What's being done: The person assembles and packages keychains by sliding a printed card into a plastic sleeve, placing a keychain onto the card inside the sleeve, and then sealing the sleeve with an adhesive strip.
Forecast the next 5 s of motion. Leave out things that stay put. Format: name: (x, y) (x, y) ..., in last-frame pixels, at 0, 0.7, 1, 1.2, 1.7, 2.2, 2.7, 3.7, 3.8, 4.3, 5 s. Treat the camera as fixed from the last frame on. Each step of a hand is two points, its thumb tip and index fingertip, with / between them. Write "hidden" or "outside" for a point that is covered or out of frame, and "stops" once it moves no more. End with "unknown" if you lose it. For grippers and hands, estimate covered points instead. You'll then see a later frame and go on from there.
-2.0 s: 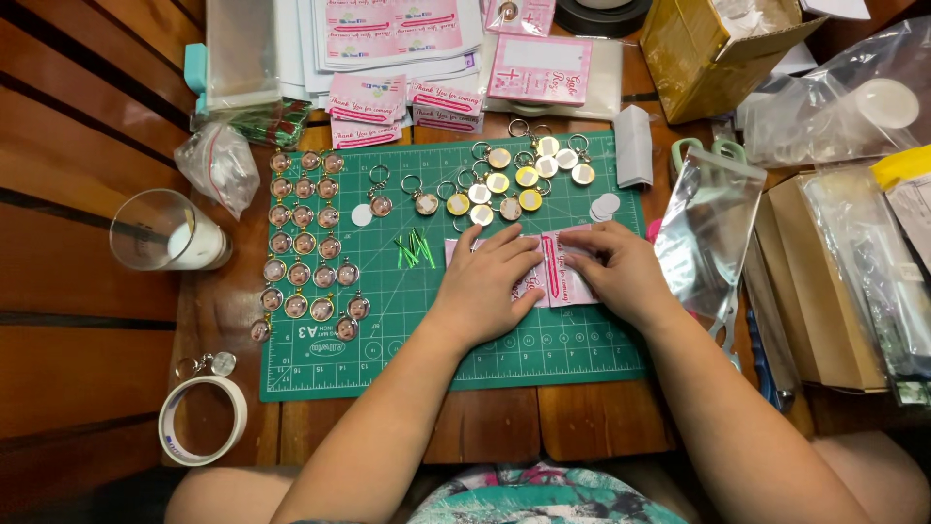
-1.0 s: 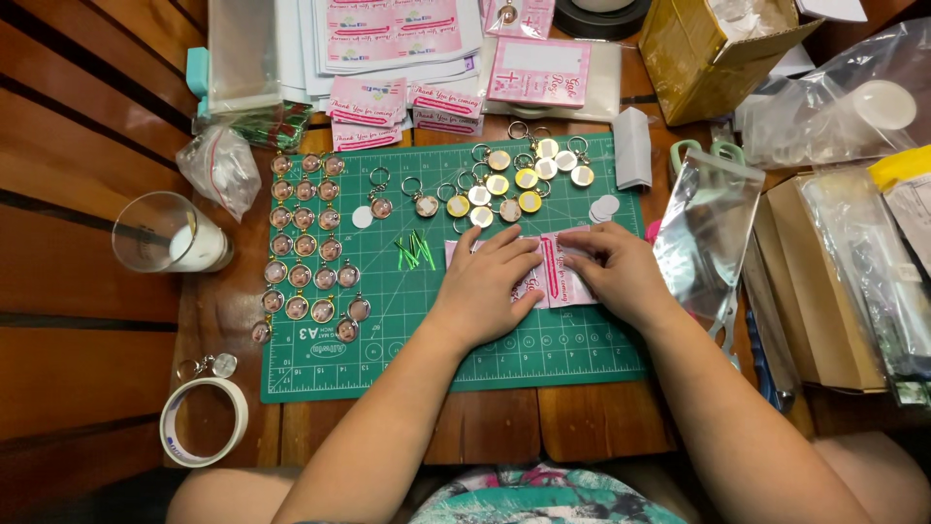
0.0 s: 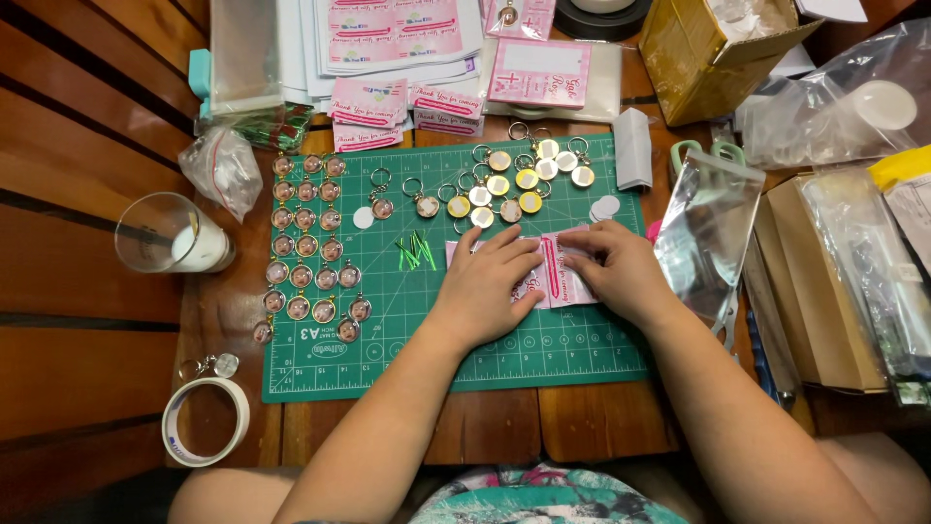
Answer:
left hand: (542, 295)/(542, 262) (541, 295)/(542, 261) (541, 296)/(542, 261) (541, 295)/(543, 262) (541, 296)/(544, 263) (545, 290)/(545, 264) (548, 267)/(544, 238) (554, 298)/(544, 236) (555, 300)/(545, 236) (568, 348)/(539, 230) (515, 260)/(517, 247)
right hand: (563, 260)/(559, 235) (565, 259)/(560, 237) (566, 259)/(560, 237) (566, 260)/(560, 238) (568, 262)/(560, 239) (559, 272)/(559, 239) (559, 277)/(555, 239) (570, 296)/(552, 281) (573, 299)/(555, 276) (582, 272)/(568, 262) (566, 249)/(567, 206)

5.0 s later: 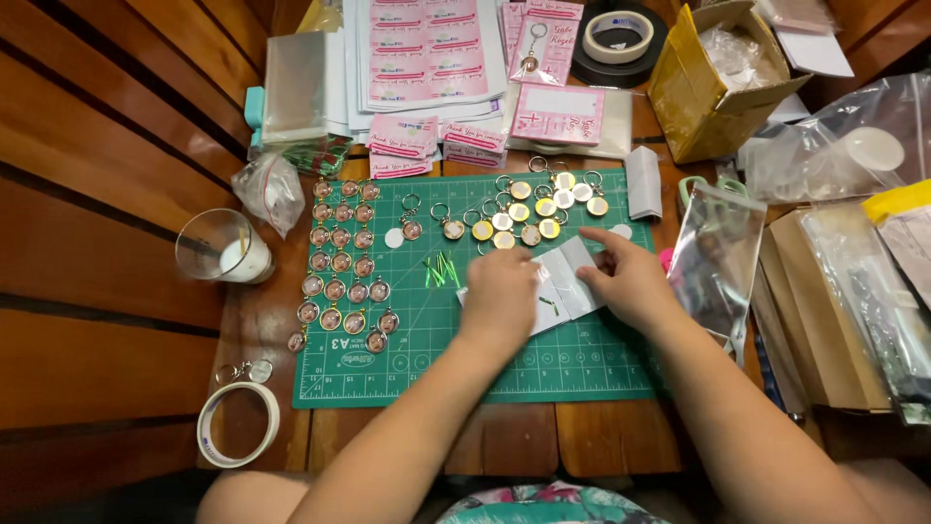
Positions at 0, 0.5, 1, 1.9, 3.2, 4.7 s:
pink keychain card in plastic sleeve: (538, 291) (530, 293) (538, 291) (537, 289) (518, 292) (522, 296)
white adhesive backing paper: (579, 266) (577, 262) (625, 230) (647, 175) (652, 182) (652, 182)
left hand: (533, 281)/(536, 269) (571, 301)/(552, 270) (576, 320)/(550, 271) (578, 318)/(551, 269) (558, 307)/(546, 275) (563, 249)/(537, 220)
right hand: (581, 272)/(582, 233) (583, 290)/(589, 276) (635, 237)/(648, 209) (623, 207)/(641, 197) (570, 288)/(560, 278) (591, 333)/(565, 319)

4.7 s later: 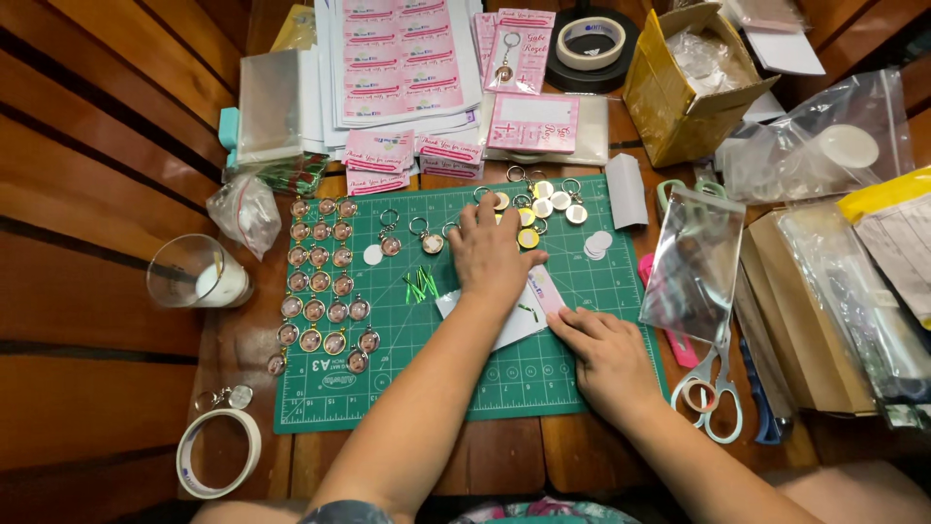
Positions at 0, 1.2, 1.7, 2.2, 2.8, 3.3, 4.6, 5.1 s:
pink keychain card in plastic sleeve: (505, 307) (507, 307) (507, 306) (505, 305) (492, 305) (516, 269) (516, 49) (496, 38)
left hand: (543, 257)/(516, 229) (545, 260)/(509, 199) (558, 281)/(512, 203) (541, 251)/(516, 182) (540, 351)/(530, 269) (519, 302)/(492, 255) (511, 296)/(491, 253) (505, 300)/(496, 269)
right hand: (576, 341)/(549, 328) (555, 308)/(581, 274) (559, 313)/(583, 272) (558, 314)/(577, 276) (541, 310)/(543, 262) (543, 255)/(519, 242) (542, 53)/(533, 50) unknown

